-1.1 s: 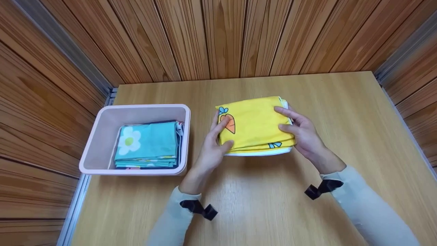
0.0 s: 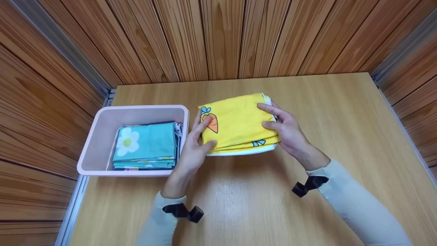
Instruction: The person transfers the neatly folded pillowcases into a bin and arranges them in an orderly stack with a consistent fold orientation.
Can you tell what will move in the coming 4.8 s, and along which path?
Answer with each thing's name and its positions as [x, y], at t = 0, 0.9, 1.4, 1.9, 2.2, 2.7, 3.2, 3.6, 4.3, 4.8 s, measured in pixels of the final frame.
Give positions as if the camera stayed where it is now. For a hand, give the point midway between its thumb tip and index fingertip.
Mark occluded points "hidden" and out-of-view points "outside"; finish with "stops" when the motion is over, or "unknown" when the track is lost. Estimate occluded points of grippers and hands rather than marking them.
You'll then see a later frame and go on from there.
folded yellow carrot-print pillowcase: [237, 124] [222, 121] [207, 119] [196, 122] [187, 124] [178, 129] [171, 130] [165, 130] [155, 132] [149, 135]
left hand: [217, 127] [201, 124] [186, 123] [173, 125] [166, 127] [157, 131] [150, 133] [144, 132] [134, 133] [129, 134]
right hand: [264, 115] [248, 110] [234, 109] [222, 112] [215, 115] [206, 119] [199, 119] [193, 120] [183, 123] [177, 128]

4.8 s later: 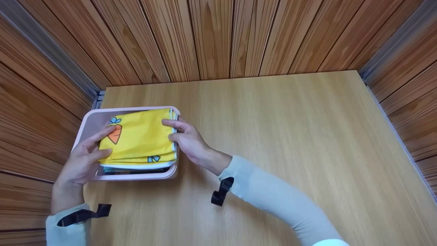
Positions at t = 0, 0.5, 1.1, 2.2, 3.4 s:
folded yellow carrot-print pillowcase: [139, 138] [134, 137] [129, 137] [139, 144] [139, 144]
left hand: [118, 138] [114, 136] [108, 135] [103, 129] unknown
right hand: [168, 130] [164, 129] [159, 129] [162, 123] unknown

